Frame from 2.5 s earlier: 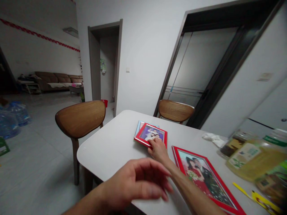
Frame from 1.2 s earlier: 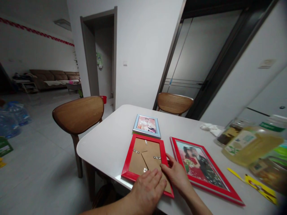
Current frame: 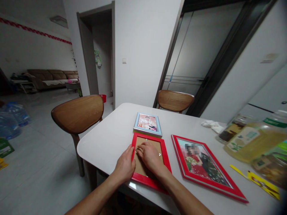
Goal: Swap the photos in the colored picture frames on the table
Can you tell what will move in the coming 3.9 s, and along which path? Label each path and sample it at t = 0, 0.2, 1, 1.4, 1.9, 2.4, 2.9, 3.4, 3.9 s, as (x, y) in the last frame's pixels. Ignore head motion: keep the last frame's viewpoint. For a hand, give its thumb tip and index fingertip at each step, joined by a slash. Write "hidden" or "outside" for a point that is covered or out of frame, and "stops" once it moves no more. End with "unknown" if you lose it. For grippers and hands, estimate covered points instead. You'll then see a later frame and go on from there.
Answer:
small red picture frame: (149, 160) (149, 159) (150, 161) (150, 160) (151, 162) (150, 162) (153, 162) stops
brown backing board with stand: (149, 159) (149, 158) (148, 158) (149, 158) (150, 155) (124, 148) (118, 150) (114, 150) (114, 150)
purple wedding photo card: hidden hidden hidden hidden hidden (151, 160) (153, 160) (151, 149) (131, 152)
left hand: (133, 160)/(135, 146) (133, 159)/(135, 146) (133, 159)/(135, 146) (133, 160)/(134, 147) (140, 158)/(140, 152) (113, 146)/(113, 151) (108, 148)/(108, 142) (165, 170)/(169, 156) (114, 156)/(115, 146)
right hand: (139, 149)/(139, 151) (139, 146)/(139, 150) (151, 171)/(144, 167) (149, 168)/(147, 161) (155, 159)/(152, 150) (163, 158)/(164, 150) (170, 158)/(173, 146) (167, 152)/(172, 141) (170, 158)/(171, 150)

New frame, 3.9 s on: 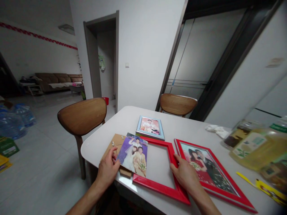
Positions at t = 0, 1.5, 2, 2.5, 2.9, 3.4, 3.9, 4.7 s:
small red picture frame: (158, 165) (158, 166) (158, 166) (158, 166) (158, 166) (158, 166) (158, 166) (155, 160)
brown backing board with stand: (116, 149) (116, 149) (116, 149) (116, 149) (119, 152) (121, 152) (158, 163) (155, 157)
purple wedding photo card: (134, 155) (142, 139) (160, 164) (158, 162) (158, 164) (158, 164) hidden hidden
left hand: (117, 159)/(118, 149) (137, 152)/(139, 141) (145, 172)/(144, 155) (148, 180)/(149, 167) (117, 168)/(114, 153) (114, 172)/(115, 155) (156, 190)/(154, 168) (151, 178)/(152, 172)
right hand: (173, 162)/(173, 154) (149, 149)/(148, 145) (171, 157)/(165, 150) (168, 156)/(167, 155) (138, 162)/(137, 153) (130, 168)/(128, 154) (171, 182)/(168, 172) (163, 175)/(160, 168)

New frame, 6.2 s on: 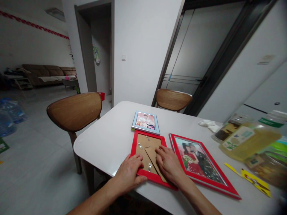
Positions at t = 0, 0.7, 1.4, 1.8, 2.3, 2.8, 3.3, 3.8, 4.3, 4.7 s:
small red picture frame: (151, 156) (150, 157) (150, 157) (149, 155) (166, 147) (198, 152) (199, 155) (200, 158) stops
brown backing board with stand: (150, 155) (149, 155) (149, 155) (149, 154) (161, 146) hidden hidden hidden hidden hidden
light blue picture frame: (146, 122) (146, 122) (146, 122) (146, 122) (146, 122) (146, 122) (146, 122) (146, 122) (146, 124) (150, 130)
pink wedding photo card: (146, 121) (146, 121) (146, 121) (146, 121) (146, 121) (146, 121) (146, 121) (146, 121) (146, 124) (148, 128)
left hand: (147, 180)/(145, 168) (146, 180)/(144, 168) (146, 184)/(145, 162) (144, 179)/(142, 162) (155, 178)/(153, 173) (190, 166)/(181, 145) (190, 170)/(185, 153) (141, 135)/(140, 123) (138, 139)/(138, 131) (151, 140)/(147, 130)
right hand: (157, 153)/(154, 151) (143, 148)/(139, 145) (149, 135)/(149, 137) (172, 143)/(170, 140) (161, 155)/(152, 150) (212, 155)/(212, 148) (216, 157)/(214, 153) (159, 134)/(158, 130) unknown

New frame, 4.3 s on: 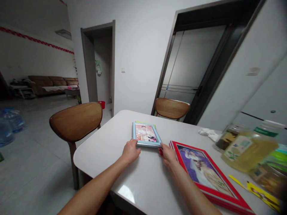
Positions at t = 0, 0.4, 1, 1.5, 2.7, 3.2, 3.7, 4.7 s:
light blue picture frame: (146, 134) (150, 140) (149, 170) (149, 171) (146, 168) (147, 169) (146, 169) (148, 179)
brown backing board with stand: hidden hidden (147, 169) (147, 169) (145, 166) (146, 167) (145, 167) (134, 160)
left hand: (139, 149)/(139, 141) (152, 150)/(147, 139) (137, 163)/(137, 150) (131, 167)/(129, 152) (132, 168)/(130, 153) (131, 168)/(129, 153) (131, 167)/(130, 152) (126, 153)/(126, 157)

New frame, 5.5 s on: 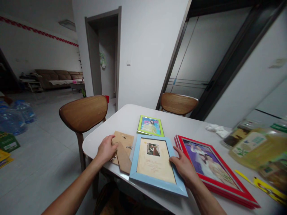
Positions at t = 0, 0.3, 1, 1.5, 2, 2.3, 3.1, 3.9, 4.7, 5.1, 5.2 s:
pink wedding photo card: (155, 160) (154, 153) (135, 152) (137, 153) (136, 153) (141, 137) (155, 159) (152, 157) (154, 157) (155, 159) (155, 159)
left hand: (118, 145)/(118, 137) (167, 176)/(166, 156) (124, 156)/(123, 150) (127, 165)/(128, 154) (139, 175)/(140, 155) (137, 153)/(141, 142) (149, 182)/(148, 163) (149, 183)/(148, 163) (147, 188)/(149, 169) (112, 172)/(114, 150) (109, 171)/(111, 151)
right hand: (171, 156)/(174, 146) (167, 151)/(174, 143) (170, 159)/(171, 151) (168, 160)/(169, 153) (147, 153)/(148, 141) (149, 145)/(152, 136) (165, 154)/(164, 147) (163, 157)/(163, 149) (163, 164)/(162, 162) (124, 164)/(127, 154) (118, 166)/(123, 156)

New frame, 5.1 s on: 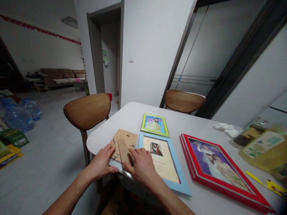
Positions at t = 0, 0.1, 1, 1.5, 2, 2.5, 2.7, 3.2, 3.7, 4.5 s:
light blue picture frame: (160, 161) (160, 161) (160, 161) (157, 153) (156, 152) stops
brown backing board with stand: (124, 146) (123, 146) (160, 155) (158, 151) (156, 149) stops
left hand: (116, 169)/(117, 148) (112, 168)/(114, 149) (155, 175)/(153, 157) (147, 163)/(149, 161) (149, 176)/(146, 167) (150, 176)/(145, 166) stops
right hand: (128, 162)/(130, 152) (122, 164)/(126, 154) (172, 172)/(167, 162) (165, 171)/(163, 161) (155, 172)/(150, 165) (152, 167)/(148, 168) (157, 166)/(151, 162) (168, 153)/(164, 152) (148, 149)/(145, 149) (143, 147)/(142, 150)

